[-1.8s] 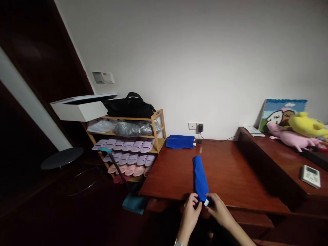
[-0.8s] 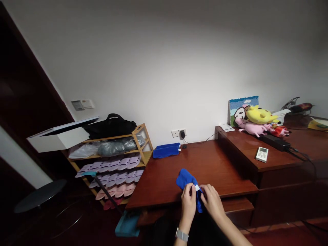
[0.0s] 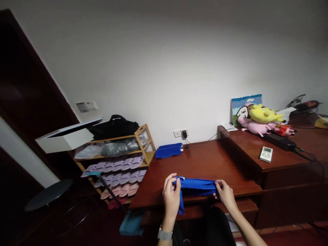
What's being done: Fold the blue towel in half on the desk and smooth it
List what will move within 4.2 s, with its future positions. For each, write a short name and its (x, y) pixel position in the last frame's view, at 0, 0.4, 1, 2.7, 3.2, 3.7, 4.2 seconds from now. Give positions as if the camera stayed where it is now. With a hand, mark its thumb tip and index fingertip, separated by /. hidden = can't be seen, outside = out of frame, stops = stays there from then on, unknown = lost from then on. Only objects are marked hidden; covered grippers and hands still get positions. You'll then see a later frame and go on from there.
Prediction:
blue towel: (197, 187) (198, 190) (196, 193) (183, 225) (190, 196) (181, 157) (190, 175)
left hand: (179, 179)/(179, 182) (174, 178)/(173, 178) (171, 182)/(172, 181) (101, 212)/(103, 210) (137, 171)/(139, 172) (134, 168)/(135, 167) (146, 196)/(149, 196)
right hand: (216, 181)/(214, 183) (227, 176)/(226, 174) (230, 170)/(229, 175) unknown

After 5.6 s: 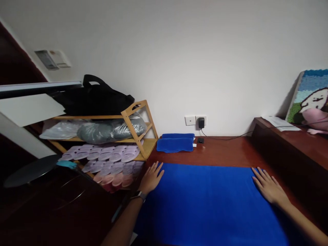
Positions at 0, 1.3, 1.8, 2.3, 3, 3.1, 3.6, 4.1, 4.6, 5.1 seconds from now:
left hand: (163, 171)/(162, 163) (160, 173)/(159, 165) (160, 173)/(159, 165) (159, 173)/(159, 165) (159, 172)/(159, 165) (158, 172)/(158, 166) (151, 207)/(153, 191) (152, 208)/(153, 192) (152, 206)/(152, 191) (149, 199)/(151, 188)
right hand: (254, 179)/(252, 169) (253, 176)/(256, 167) (254, 175)/(257, 167) (177, 179)/(183, 168) (260, 179)/(264, 172) (260, 180)/(264, 172) (196, 192)/(200, 177) (189, 210)/(195, 192) (279, 222)/(275, 205) (260, 210)/(256, 194)

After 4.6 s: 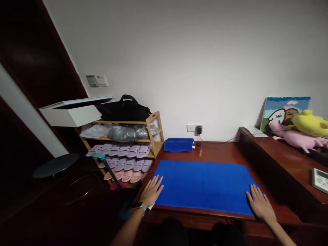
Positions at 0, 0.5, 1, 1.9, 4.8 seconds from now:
blue towel: (203, 183) (203, 183) (203, 183) (203, 183) (192, 181)
left hand: (162, 186)/(162, 177) (161, 181)/(161, 175) (170, 166)/(169, 161) (170, 167)/(169, 161) (205, 200)/(202, 186)
right hand: (249, 198)/(250, 189) (237, 190)/(236, 182) (186, 170)/(189, 163) unknown

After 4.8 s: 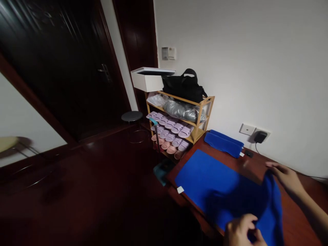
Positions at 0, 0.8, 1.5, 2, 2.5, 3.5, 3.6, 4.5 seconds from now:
blue towel: (236, 195) (195, 177) (199, 179) outside hidden outside outside (241, 204)
left hand: (252, 235)/(254, 215) (173, 181)/(173, 180) (173, 181)/(177, 179) (198, 189)/(200, 189) (258, 218)/(254, 209) outside (258, 228)/(256, 229) (205, 196)/(204, 201)
right hand: (270, 165)/(266, 164) (197, 151)/(195, 149) (212, 153)/(212, 153) outside unknown

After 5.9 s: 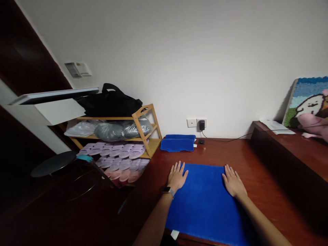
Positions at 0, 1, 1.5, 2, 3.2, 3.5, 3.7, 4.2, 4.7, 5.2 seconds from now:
left hand: (186, 170)/(183, 162) (189, 170)/(186, 162) (200, 167)/(196, 160) (198, 171)/(194, 163) (209, 175)/(206, 165) (218, 188)/(214, 176) (191, 183)/(186, 172) (185, 184)/(181, 173) (190, 183)/(185, 172) (207, 200)/(202, 185)
right hand: (223, 175)/(225, 167) (222, 175)/(225, 167) (222, 175)/(226, 167) (223, 175)/(226, 167) (223, 181)/(227, 173) (224, 183)/(228, 173) (223, 182)/(228, 174) (225, 189)/(228, 179) (227, 199)/(230, 186) (228, 199)/(231, 186)

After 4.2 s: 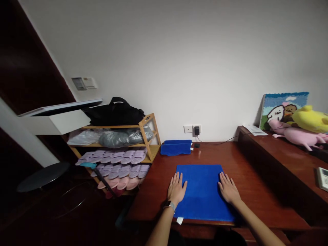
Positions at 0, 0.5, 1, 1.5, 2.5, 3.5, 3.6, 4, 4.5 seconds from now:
left hand: (186, 181)/(181, 173) (190, 179)/(185, 171) (204, 191)/(200, 180) (185, 194)/(179, 184) (220, 201)/(214, 188) (184, 202)/(178, 189) (184, 202)/(178, 189) (186, 197)/(180, 185) (210, 186)/(206, 176)
right hand: (218, 182)/(220, 174) (220, 189)/(222, 180) (221, 189)/(223, 179) (222, 195)/(224, 185) (225, 203)/(226, 191) (225, 200)/(226, 189) (224, 195)/(225, 185) (221, 191)/(223, 181) (221, 191)/(223, 182)

